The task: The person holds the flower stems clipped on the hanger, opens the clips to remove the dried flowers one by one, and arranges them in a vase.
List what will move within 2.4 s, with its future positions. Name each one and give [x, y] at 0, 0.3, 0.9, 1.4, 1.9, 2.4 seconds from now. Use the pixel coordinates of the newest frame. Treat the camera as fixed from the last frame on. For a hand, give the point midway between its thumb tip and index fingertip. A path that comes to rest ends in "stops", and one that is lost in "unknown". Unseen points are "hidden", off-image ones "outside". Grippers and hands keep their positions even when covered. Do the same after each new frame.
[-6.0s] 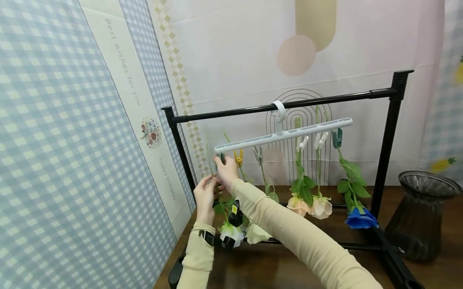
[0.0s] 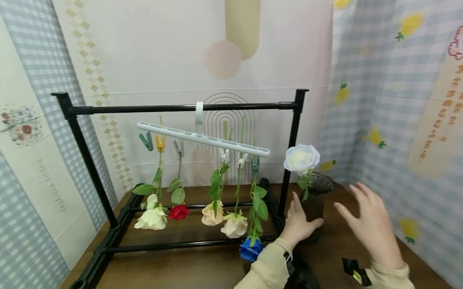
cream-yellow rose: [153, 212] [153, 212] [153, 212] [162, 216] [140, 222] [172, 229]
pale plastic hanger with clips: [200, 139] [200, 139] [200, 139] [200, 139] [200, 139] [189, 138]
left hand: [311, 204] [293, 213] [162, 166] [162, 167] [158, 169] [164, 182]
right hand: [342, 194] [299, 197] [210, 208] [166, 153] [165, 145] [146, 155]

